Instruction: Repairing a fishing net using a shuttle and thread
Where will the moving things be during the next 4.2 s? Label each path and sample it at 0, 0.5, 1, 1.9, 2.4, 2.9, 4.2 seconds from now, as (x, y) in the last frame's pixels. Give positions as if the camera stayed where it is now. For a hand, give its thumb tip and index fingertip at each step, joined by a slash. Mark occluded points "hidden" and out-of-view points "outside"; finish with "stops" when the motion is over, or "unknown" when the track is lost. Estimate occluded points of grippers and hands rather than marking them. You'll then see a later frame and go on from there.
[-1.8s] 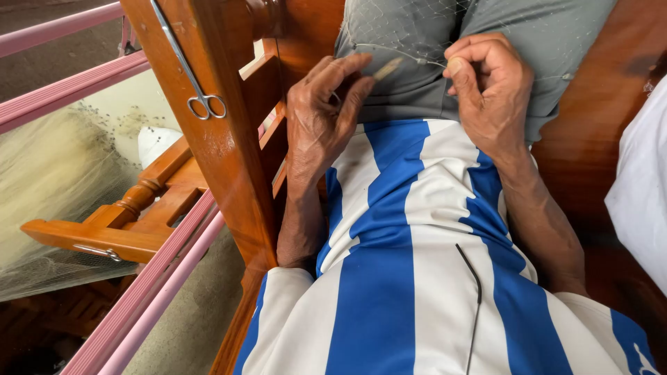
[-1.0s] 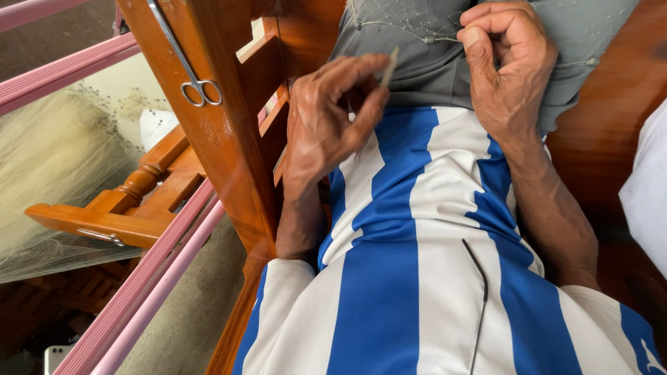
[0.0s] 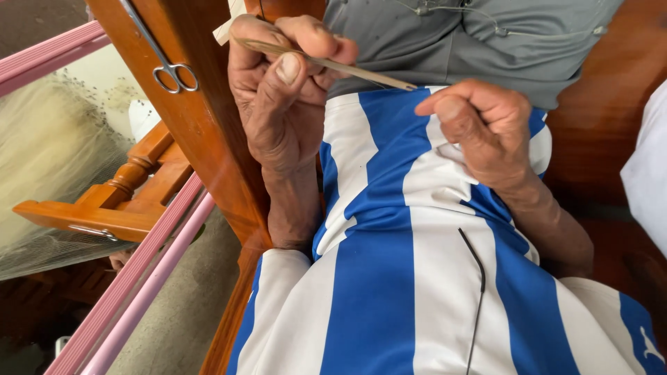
wooden netting shuttle: (325, 63) (344, 56) (342, 53) (396, 44) (402, 10) hidden outside
fine fishing net with weighted edge line: (469, 8) (469, 8) (469, 8) (469, 8) (469, 8) (469, 8) outside
left hand: (290, 61)/(283, 59) (333, 32)/(326, 27) (328, 26)/(324, 25) (400, 13)/(401, 28) outside unknown
right hand: (446, 103)/(423, 112) (516, 74)/(516, 73) (549, 50)/(552, 56) (500, 70)/(511, 67) (499, 59)/(507, 63) (418, 32)/(419, 43) outside

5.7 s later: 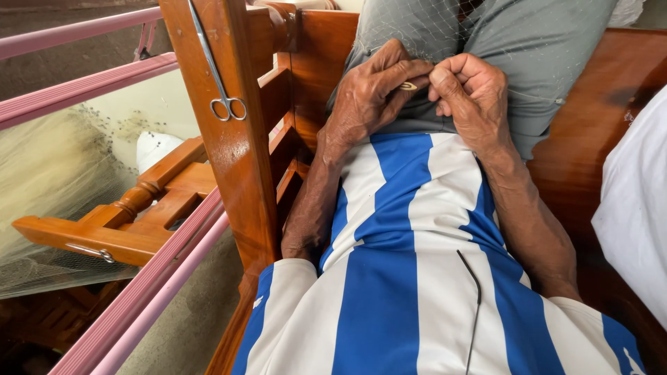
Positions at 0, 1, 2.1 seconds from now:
wooden netting shuttle: (406, 86) hidden (367, 74)
fine fishing net with weighted edge line: (450, 42) (454, 55) (451, 34)
left hand: (414, 76)/(430, 66) (436, 116)/(446, 88) (404, 71)/(406, 81)
right hand: (436, 69)/(432, 81) (435, 105)/(441, 105) (473, 69)/(461, 65)

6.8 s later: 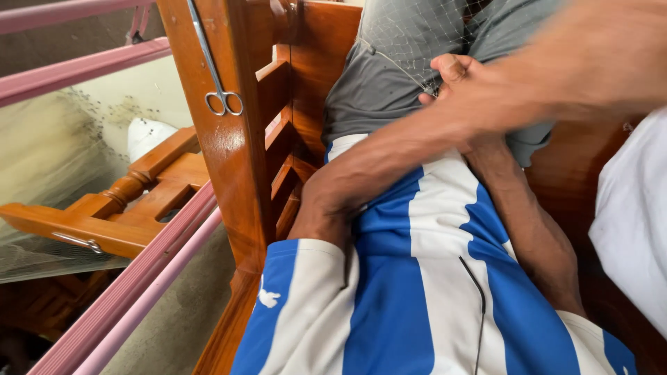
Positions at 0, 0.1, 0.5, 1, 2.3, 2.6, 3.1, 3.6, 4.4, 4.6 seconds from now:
wooden netting shuttle: hidden hidden (418, 60) (424, 56) hidden hidden hidden hidden (468, 95) (429, 20)
fine fishing net with weighted edge line: (443, 44) (530, 64) (455, 40) (453, 34) (436, 39) (450, 46) (511, 63) (507, 62) (481, 37) (466, 43)
right hand: (446, 57)/(438, 63) (444, 56)/(439, 68) (447, 50)/(436, 59) (447, 52)/(435, 61) (418, 73)/(417, 67) (430, 73)/(424, 68) (430, 80)/(430, 79) (431, 84)/(430, 80) (436, 66)/(441, 77) (446, 66)/(447, 75)

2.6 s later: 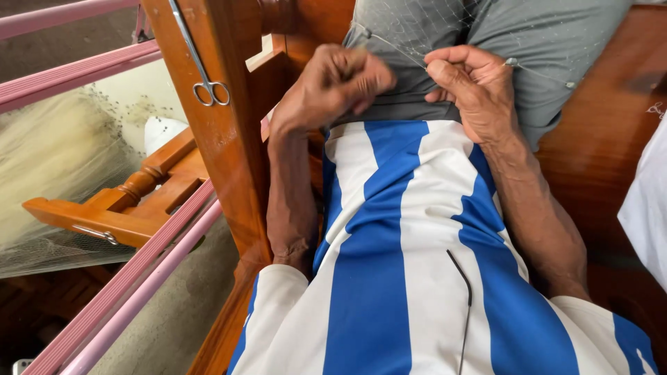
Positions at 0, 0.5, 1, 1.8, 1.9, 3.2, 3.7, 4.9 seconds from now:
wooden netting shuttle: hidden hidden hidden (473, 84) (428, 8) (424, 28) (426, 33) (453, 46)
fine fishing net with weighted edge line: (453, 33) (518, 47) (513, 47) (485, 22) (470, 29) (465, 25) (469, 21) (486, 11)
left hand: (389, 74)/(375, 88) (460, 22)/(451, 38) (499, 65)/(481, 73) (485, 54)/(497, 28) (419, 40)/outside (389, 48)/(425, 22) (415, 33)/(420, 36) (446, 57)/(475, 39)
right hand: (433, 62)/(428, 58) (434, 70)/(434, 68) (434, 74)/(434, 70) (439, 55)/(445, 66) (449, 55)/(451, 63) (459, 41)/(459, 54) (464, 36)/(463, 51) (473, 48)/(484, 67)

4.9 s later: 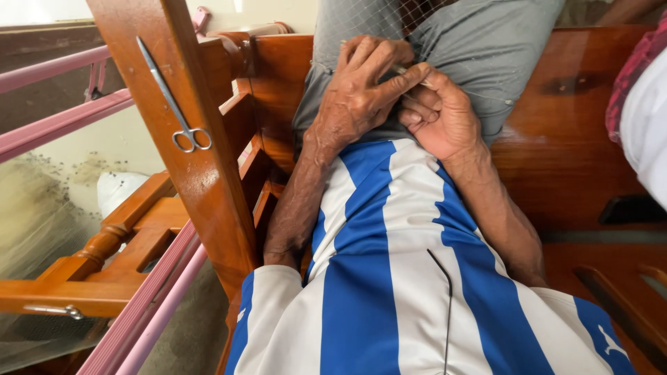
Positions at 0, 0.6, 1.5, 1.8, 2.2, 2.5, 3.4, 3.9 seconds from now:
wooden netting shuttle: (409, 74) (425, 139) (431, 156) (433, 160) (447, 164) (425, 160) (443, 177) (413, 97)
fine fishing net with weighted edge line: (427, 44) (416, 49) (410, 59) (406, 59) (406, 58) (406, 57) (406, 61) (417, 48)
left hand: (404, 83)/(425, 67) (424, 155)/(444, 146) (410, 162)/(403, 163) (449, 152)/(452, 163) (459, 159)/(460, 159) (431, 156)/(437, 157) (446, 163)/(456, 177) (396, 104)/(412, 71)
right hand: (422, 74)/(434, 88) (421, 76)/(426, 81) (426, 81)/(414, 72) (409, 106)/(409, 86) (414, 88)/(416, 84) (398, 88)/(400, 70) (397, 109)/(410, 90) (422, 91)/(428, 73)

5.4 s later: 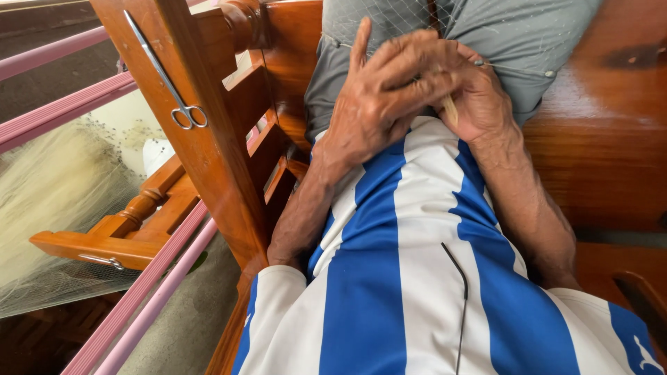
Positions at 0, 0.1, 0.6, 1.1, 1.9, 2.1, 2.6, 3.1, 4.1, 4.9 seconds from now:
wooden netting shuttle: (446, 102) (441, 137) (422, 152) (422, 162) (446, 155) (446, 152) (373, 82) (384, 72) (407, 49) hidden
fine fishing net with weighted edge line: (436, 25) (435, 35) (426, 43) (425, 41) (425, 39) (424, 41) (427, 42) (421, 45) (434, 38) (426, 35)
left hand: (424, 99)/(453, 78) (408, 143)/(439, 116) (404, 158)/(405, 146) (389, 165)/(399, 170) (421, 162)/(435, 144) (421, 160)/(434, 141) (370, 111)/(370, 64) (314, 67)/(322, 24) (372, 43)/(407, 45) (377, 113)/(394, 101)
right hand: (439, 56)/(434, 59) (435, 54)/(442, 71) (426, 63)/(427, 68) (427, 48)/(425, 53) (411, 61)/(415, 60) (411, 71)/(418, 70) (418, 66)/(422, 63) (416, 79)/(422, 77) (427, 64)/(434, 60) (424, 60)/(427, 52)

